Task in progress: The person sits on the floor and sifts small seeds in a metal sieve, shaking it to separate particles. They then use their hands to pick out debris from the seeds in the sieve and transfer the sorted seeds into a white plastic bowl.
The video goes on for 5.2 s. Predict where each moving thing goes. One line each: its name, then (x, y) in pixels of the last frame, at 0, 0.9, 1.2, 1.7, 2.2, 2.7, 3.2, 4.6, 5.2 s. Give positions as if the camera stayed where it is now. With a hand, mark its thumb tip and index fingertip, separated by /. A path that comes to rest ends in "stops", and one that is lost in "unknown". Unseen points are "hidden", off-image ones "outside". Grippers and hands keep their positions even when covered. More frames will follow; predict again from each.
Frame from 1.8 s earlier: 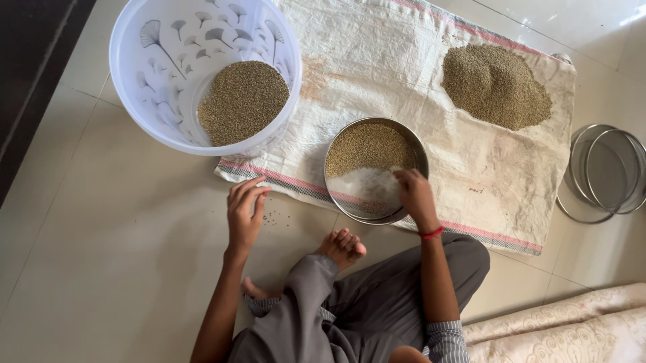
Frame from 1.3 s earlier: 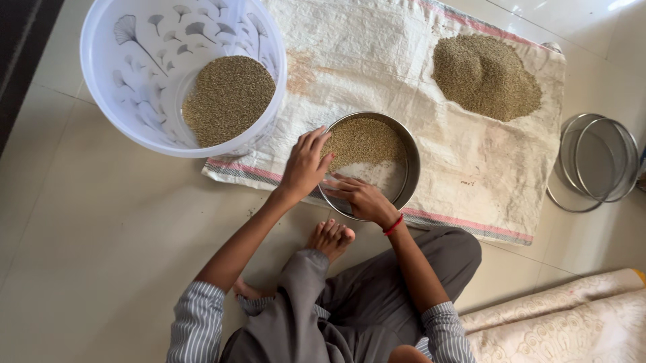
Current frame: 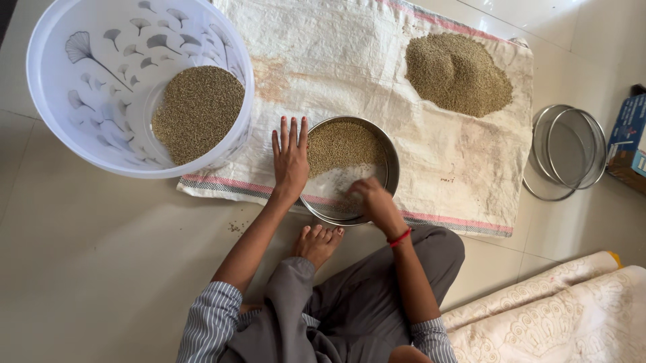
left hand: (293, 150)/(303, 117) (297, 147)/(304, 124) (296, 145)/(303, 125) (296, 145)/(303, 126) (298, 145)/(304, 127) (297, 144)/(301, 126) (298, 143)/(303, 126) (307, 149)/(302, 111) (303, 147)/(303, 108)
right hand: (369, 194)/(352, 187) (361, 192)/(345, 179) (379, 181)/(369, 163) (384, 177)/(378, 162) (373, 169)/(372, 162) (371, 172)/(367, 166) (369, 168)/(367, 166) (252, 226)/(240, 213) (338, 178)/(335, 172)

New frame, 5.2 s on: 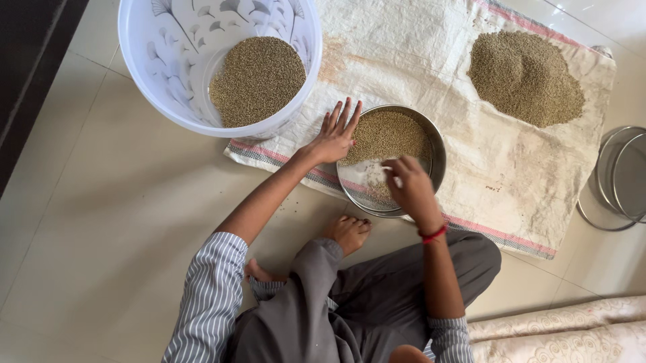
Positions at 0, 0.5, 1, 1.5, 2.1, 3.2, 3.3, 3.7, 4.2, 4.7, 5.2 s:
left hand: (351, 139)/(359, 101) (349, 138)/(359, 99) (347, 138)/(359, 101) (348, 134)/(360, 100) (345, 131)/(357, 99) (338, 132)/(358, 97) (337, 134)/(358, 98) (339, 133)/(358, 98) (338, 131)/(357, 96) (339, 131)/(357, 96) (348, 125)/(357, 95)
right hand: (384, 173)/(382, 168) (394, 186)/(384, 160) (387, 178)/(362, 163) (423, 177)/(411, 159) (411, 176)/(399, 161) (418, 173)/(411, 161) (414, 173)/(407, 162) (428, 178)/(418, 169) (416, 184)/(416, 183) (407, 184)/(411, 186) (400, 167)/(403, 173)

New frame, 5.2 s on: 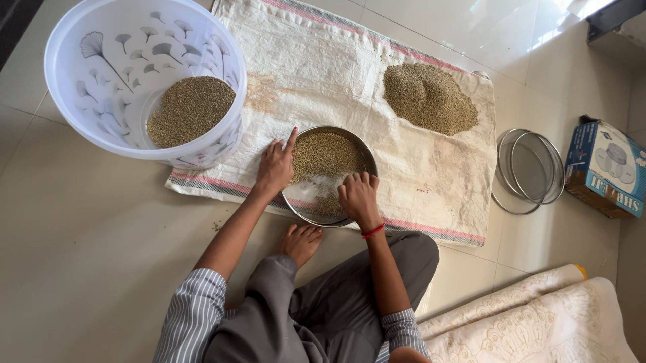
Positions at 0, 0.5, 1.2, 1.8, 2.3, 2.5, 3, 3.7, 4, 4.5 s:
right hand: (342, 184)/(346, 189) (255, 235)/(256, 228) (338, 187)/(326, 180) (336, 193)/(319, 192) (304, 202)/(286, 195) (346, 195)/(328, 195) (359, 197)/(342, 193) (358, 197)/(343, 187) (362, 196)/(353, 184) (365, 192)/(354, 175)

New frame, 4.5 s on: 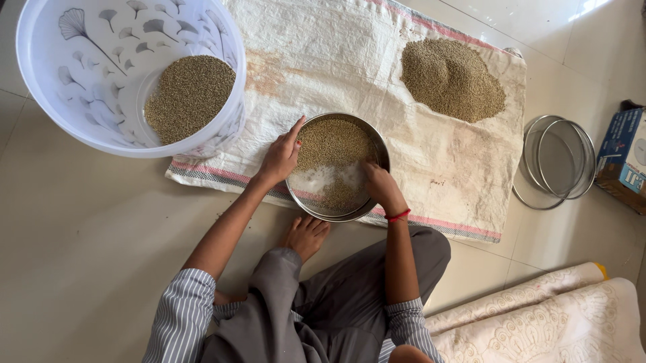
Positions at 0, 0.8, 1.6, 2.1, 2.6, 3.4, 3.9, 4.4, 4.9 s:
right hand: (375, 180)/(364, 160) (371, 174)/(364, 160) (339, 199)/(321, 194) (330, 191)/(311, 188) (302, 192)/(289, 178) (337, 184)/(315, 182) (351, 191)/(326, 183) (359, 191)/(337, 184) (367, 174)/(352, 171)

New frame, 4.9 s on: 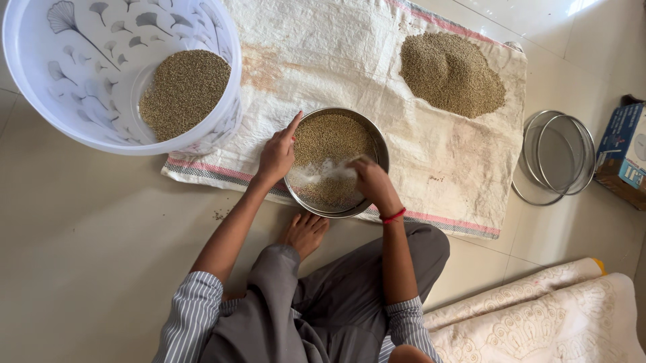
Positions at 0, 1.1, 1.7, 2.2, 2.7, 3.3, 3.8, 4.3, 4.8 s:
right hand: (364, 170)/(349, 167) (380, 167)/(367, 152) (377, 169)/(364, 161) (367, 166)/(360, 155) (369, 175)/(352, 162) (361, 178)/(346, 156) (325, 182)/(300, 173) (350, 174)/(325, 164) (348, 169)/(331, 162)

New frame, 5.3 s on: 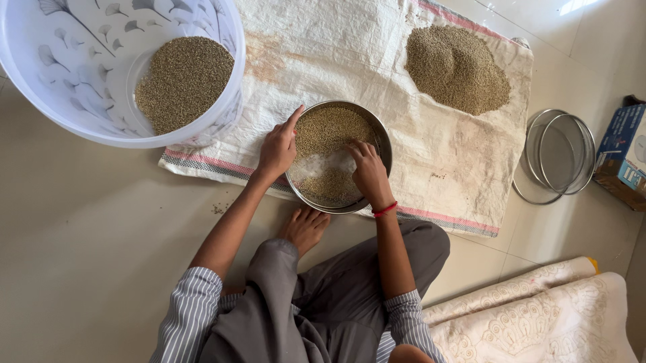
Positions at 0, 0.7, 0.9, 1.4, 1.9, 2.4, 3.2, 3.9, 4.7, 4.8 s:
right hand: (366, 164)/(346, 150) (371, 164)/(351, 161) (380, 159)/(365, 140) (377, 163)/(363, 145) (390, 153)/(380, 138) (380, 163)/(374, 153) (383, 175)/(376, 166) (385, 167)/(391, 170) (377, 190)/(372, 197) (372, 195)/(368, 202)

